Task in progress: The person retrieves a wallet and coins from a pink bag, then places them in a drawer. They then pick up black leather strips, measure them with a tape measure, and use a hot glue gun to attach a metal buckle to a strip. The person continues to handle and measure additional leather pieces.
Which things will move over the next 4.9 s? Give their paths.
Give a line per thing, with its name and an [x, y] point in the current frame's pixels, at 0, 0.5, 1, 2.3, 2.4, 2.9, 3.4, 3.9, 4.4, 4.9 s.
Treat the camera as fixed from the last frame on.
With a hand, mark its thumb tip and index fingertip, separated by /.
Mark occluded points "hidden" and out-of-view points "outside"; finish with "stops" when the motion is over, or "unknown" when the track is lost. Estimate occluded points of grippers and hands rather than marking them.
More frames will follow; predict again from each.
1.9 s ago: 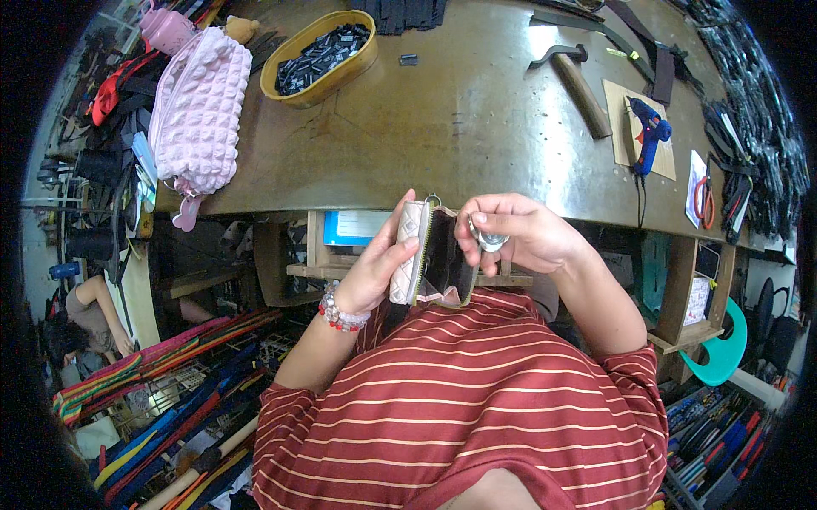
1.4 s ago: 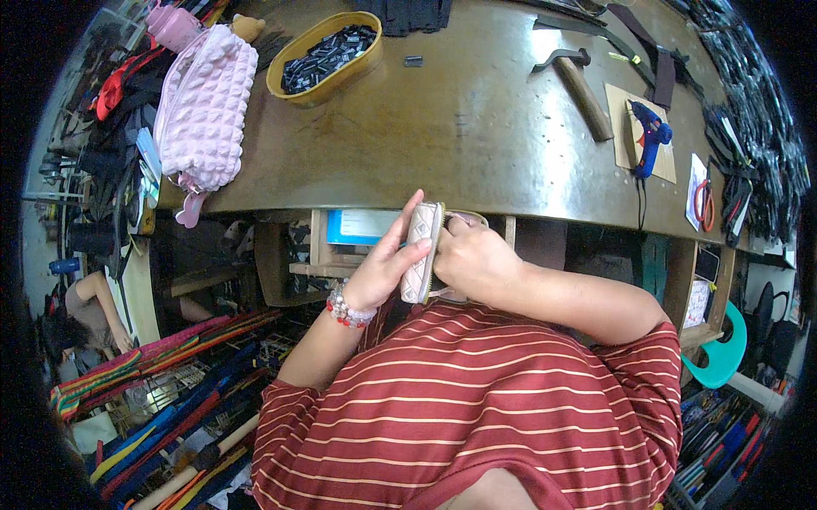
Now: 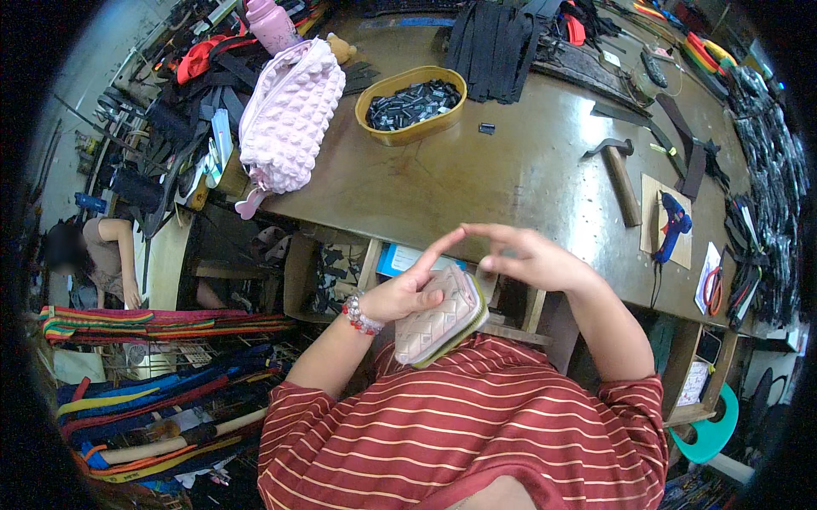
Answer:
pale pink quilted zip wallet: [438, 316] [444, 306] [407, 206] [483, 293] stops
pink puffy handbag with teddy charm: [290, 117] [290, 117] [290, 117] [254, 118] [254, 125] [528, 224] [496, 229] [537, 234] [526, 226] [510, 234]
left hand: [444, 289]/[457, 233] [446, 277]/[458, 238] [355, 193]/[375, 178] [199, 121]/[194, 106] [188, 135]/[183, 118] [464, 188]/[493, 178] [549, 353]/[567, 340] [619, 306]/[626, 319] [570, 306]/[592, 263] [407, 226]/[408, 174]
right hand: [481, 263]/[470, 238] [469, 259]/[473, 262] [445, 289]/[426, 257] [513, 303]/[507, 281] [515, 301]/[508, 280] [607, 288]/[598, 315] [573, 305]/[581, 298] [636, 348]/[661, 300] [642, 273]/[646, 257] [664, 261]/[682, 217]

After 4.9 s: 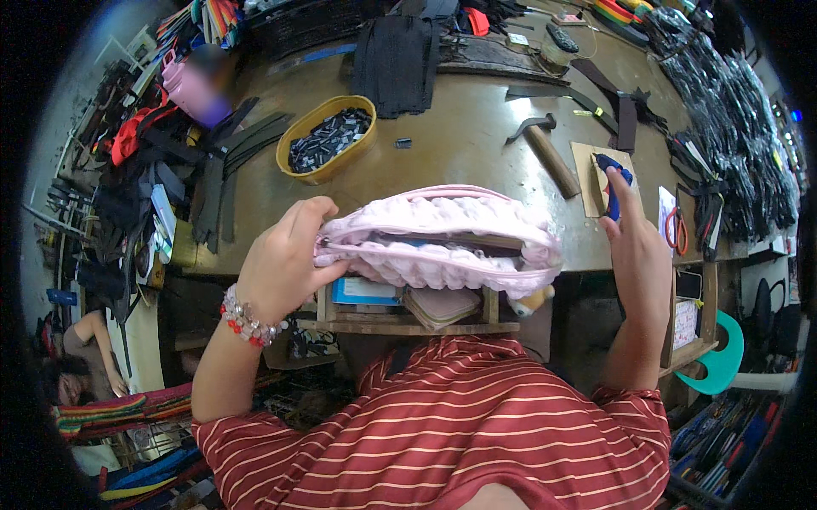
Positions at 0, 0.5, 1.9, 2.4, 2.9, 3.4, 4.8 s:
pink puffy handbag with teddy charm: [440, 242] [407, 267] outside [313, 484] [299, 459] [299, 459] hidden
wooden drawer with blue booklet: [408, 307] [408, 307] [408, 307] [408, 307] [408, 307] [408, 307] [419, 291]
left hand: [341, 261]/[328, 213] [341, 262]/[292, 199] outside [314, 490]/[304, 487] [297, 467]/[291, 468] [368, 332]/[325, 326] [375, 317]/[382, 297]
right hand: [608, 224]/[615, 175] [337, 248]/[339, 225] [484, 190]/[471, 187] [491, 187]/[476, 185] [504, 213]/[492, 216] [439, 322]/[429, 284] [607, 273]/[594, 270]

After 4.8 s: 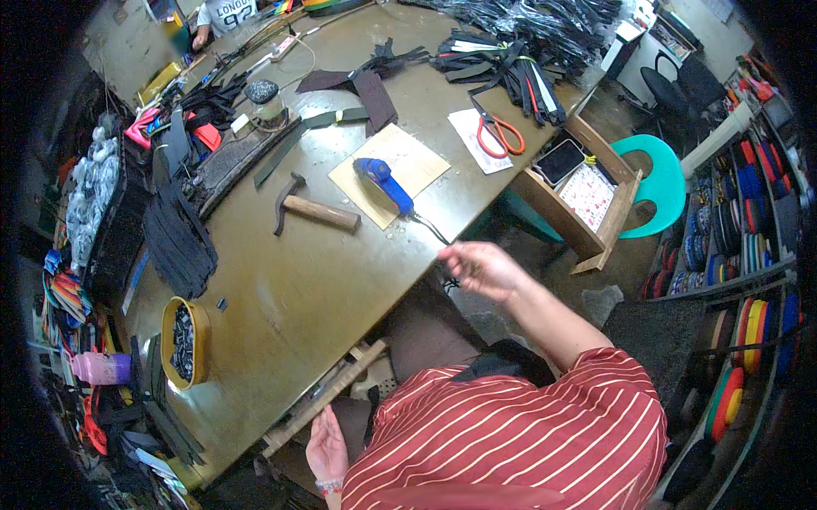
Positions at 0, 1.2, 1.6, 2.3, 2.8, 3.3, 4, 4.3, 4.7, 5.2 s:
purple banknotes: [479, 139] [479, 139] [471, 154] [394, 73] [249, 211] [173, 280] [177, 336] [161, 309] [148, 314] [134, 326]
left hand: [320, 430]/[316, 410] [434, 155]/[452, 146] [461, 141]/[452, 114] [376, 76]/[365, 47] [224, 205]/[213, 168] [168, 296]/[163, 263] [159, 326]/[144, 278] [168, 293]/[126, 278] [156, 300]/[107, 287] [144, 313]/[96, 303]
right hand: [454, 248]/[441, 255] [563, 147]/[540, 162] [491, 150]/[505, 153] [524, 180]/[523, 187] [265, 232]/[267, 197] [187, 278]/[189, 265] [193, 297]/[171, 305] [268, 259]/[259, 269] [281, 287]/[280, 292] [322, 316]/[324, 321]

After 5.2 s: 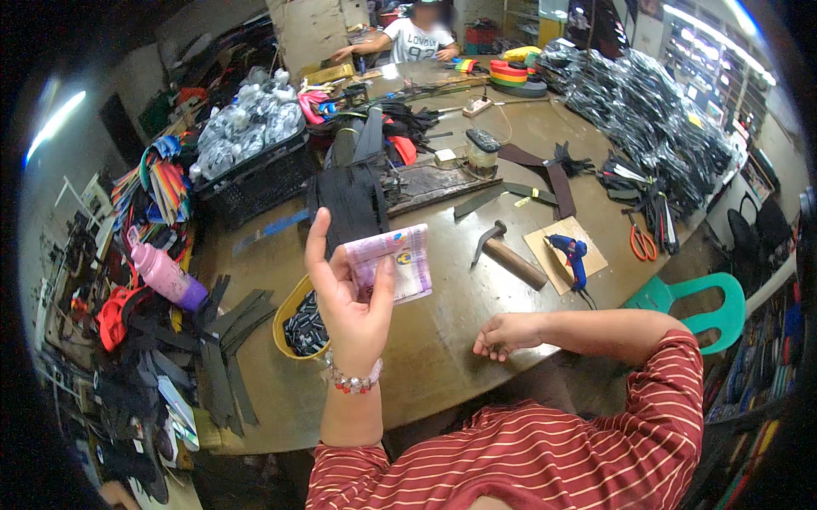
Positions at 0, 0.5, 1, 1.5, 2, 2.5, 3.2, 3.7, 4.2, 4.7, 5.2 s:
handful of coins: hidden [468, 315] [437, 212] [425, 264] [465, 305] [661, 336] [739, 365] hidden hidden hidden [677, 108]
purple banknotes: [389, 265] [379, 265] [369, 239] [411, 243] [457, 289] [666, 326] [748, 342] [751, 280] [745, 230] [731, 150] [676, 103]
left hand: [388, 260]/[318, 212] [376, 260]/[376, 240] [371, 245]/[373, 222] [423, 267]/[414, 250] [464, 302]/[462, 283] [656, 331]/[662, 321] [745, 353]/[752, 346] [759, 307]/[759, 302] [750, 237]/[746, 233] [735, 155]/[733, 153] [678, 110]/[676, 103]
right hand: [480, 348]/[475, 353] [466, 307]/[460, 312] [451, 225]/[435, 201] [429, 264]/[418, 249] [470, 311]/[464, 296] [665, 345]/[663, 327] [741, 365]/[740, 357] [761, 307]/[759, 305] [748, 241]/[743, 237] [734, 155]/[732, 153] [678, 107]/[674, 106]

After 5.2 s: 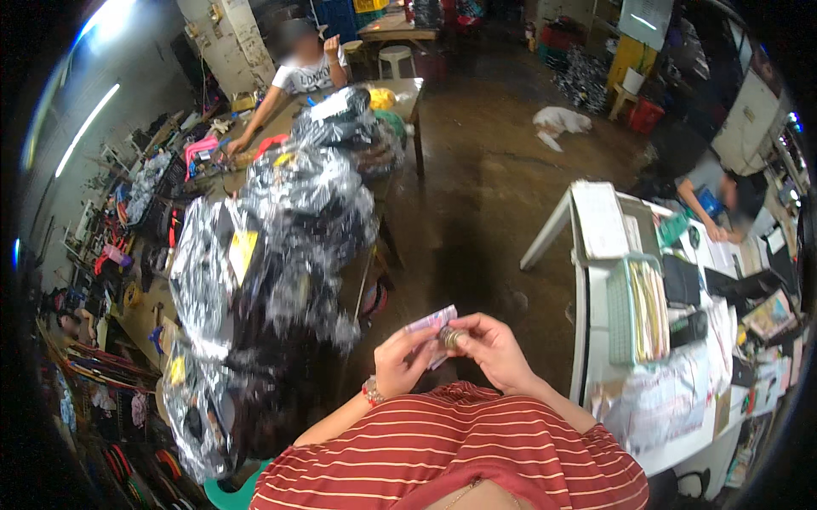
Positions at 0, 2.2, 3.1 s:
handful of coins: [449, 338] hidden [348, 122]
purple banknotes: [433, 331] [349, 128] [352, 124]
left hand: [436, 347]/[437, 329] outside outside
right hand: [461, 338]/[452, 327] [353, 126]/[349, 128] [346, 121]/[343, 123]

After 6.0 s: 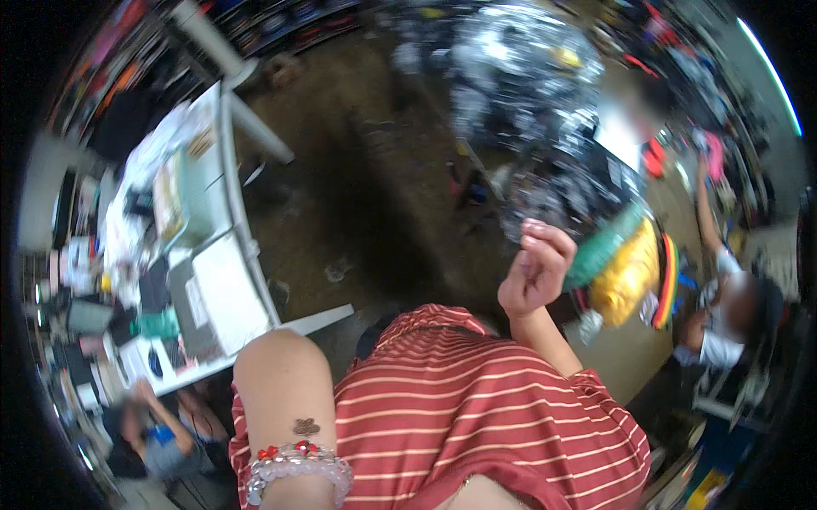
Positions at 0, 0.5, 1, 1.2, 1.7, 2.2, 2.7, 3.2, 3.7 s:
right hand: [519, 242]/[522, 235] [336, 61]/[330, 58] [233, 71]/[229, 75] [263, 32]/[265, 28] outside outside outside outside outside

